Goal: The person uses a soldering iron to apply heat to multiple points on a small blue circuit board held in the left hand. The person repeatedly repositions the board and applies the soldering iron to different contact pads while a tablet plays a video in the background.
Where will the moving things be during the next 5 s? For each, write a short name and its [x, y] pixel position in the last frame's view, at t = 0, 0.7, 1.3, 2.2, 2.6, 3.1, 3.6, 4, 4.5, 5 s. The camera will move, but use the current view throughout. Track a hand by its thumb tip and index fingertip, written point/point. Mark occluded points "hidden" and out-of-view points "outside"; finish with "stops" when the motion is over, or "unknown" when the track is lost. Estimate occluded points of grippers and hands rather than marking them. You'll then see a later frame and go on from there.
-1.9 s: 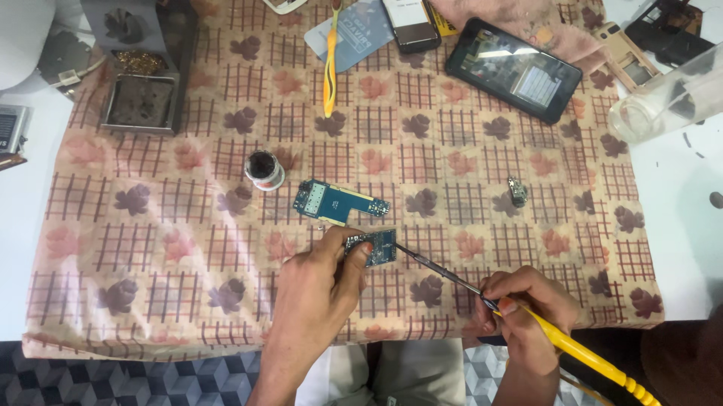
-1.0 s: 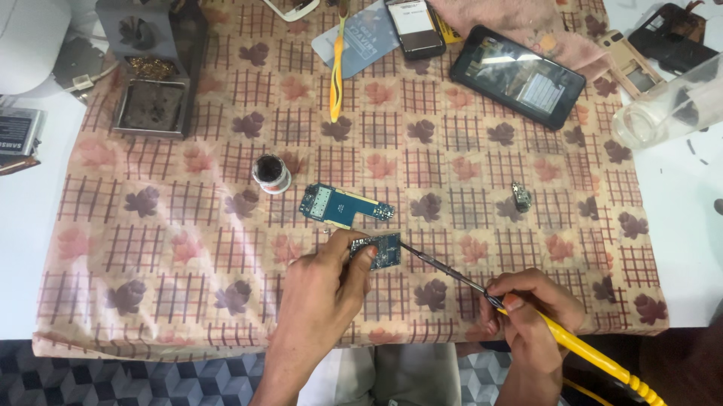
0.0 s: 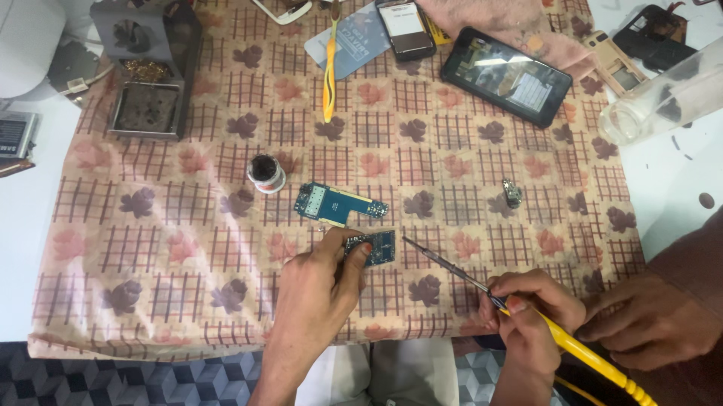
yellow soldering iron: [535, 316] [527, 317] [525, 315] [521, 313] [520, 314] [521, 318] [520, 317] [523, 318] [521, 319] [523, 327]
right hand: [516, 300]/[502, 289] [505, 302]/[493, 292] [504, 301]/[491, 292] [498, 296]/[482, 286] [499, 297]/[484, 290] [496, 300]/[485, 294] [502, 302]/[485, 293] [501, 302]/[483, 285] [500, 304]/[483, 291] [496, 308]/[480, 301]

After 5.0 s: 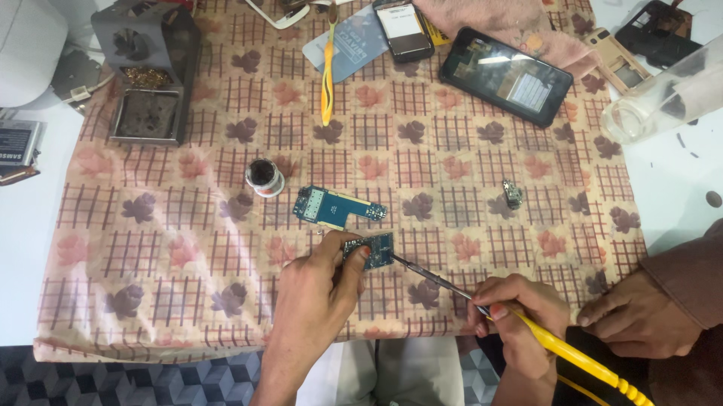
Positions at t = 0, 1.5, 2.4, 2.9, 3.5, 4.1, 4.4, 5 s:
yellow soldering iron: [523, 323] [537, 271] [485, 246] [513, 264] [513, 299] stops
left hand: [361, 252]/[359, 248] [345, 251]/[337, 246] outside [352, 239]/[352, 237] [355, 239]/[343, 248] [354, 238]/[344, 240] [357, 237]/[350, 238] [358, 239]/[350, 243]
right hand: [496, 304]/[480, 297] [556, 259]/[516, 261] [460, 210]/[436, 203] [514, 247]/[487, 246] [513, 287]/[486, 285] [512, 288]/[488, 287] [514, 283]/[490, 278] [507, 285]/[483, 278]

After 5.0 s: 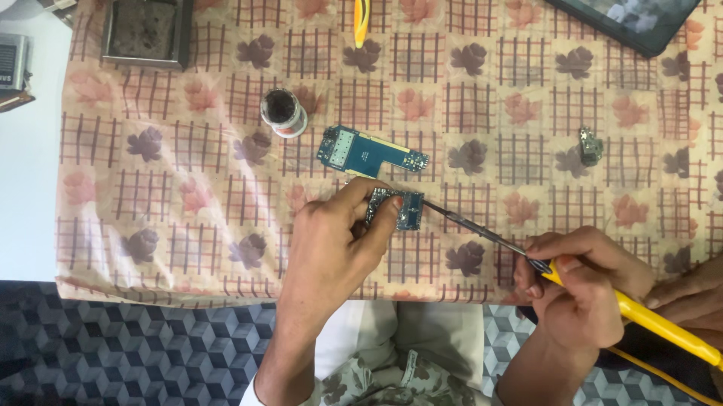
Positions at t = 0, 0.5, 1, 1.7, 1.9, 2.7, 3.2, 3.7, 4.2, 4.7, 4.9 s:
yellow soldering iron: [576, 282] [561, 295] [566, 296] [569, 302] [566, 298] [591, 295] [603, 270] [614, 264] [615, 270] [602, 275] [602, 272]
small blue circuit board: [403, 210] [400, 212] [401, 212] [402, 212] [402, 212] [400, 203] [401, 179] [410, 192] stops
left hand: [394, 201]/[384, 205] [392, 202]/[385, 208] [393, 203]/[386, 209] [394, 204]/[389, 209] [395, 203]/[389, 207] [393, 194]/[392, 194] [386, 188]/[381, 172] [394, 195]/[387, 174] [392, 198]/[394, 187] [394, 194]/[390, 194] [397, 200]/[385, 210]
right hand: [578, 267]/[546, 253] [555, 278]/[531, 268] [566, 284]/[540, 266] [568, 286]/[542, 268] [568, 286]/[540, 272] [562, 274]/[537, 262] [610, 255]/[573, 241] [603, 230]/[577, 218] [620, 245]/[558, 244] [627, 247]/[561, 264] [615, 246]/[562, 254]

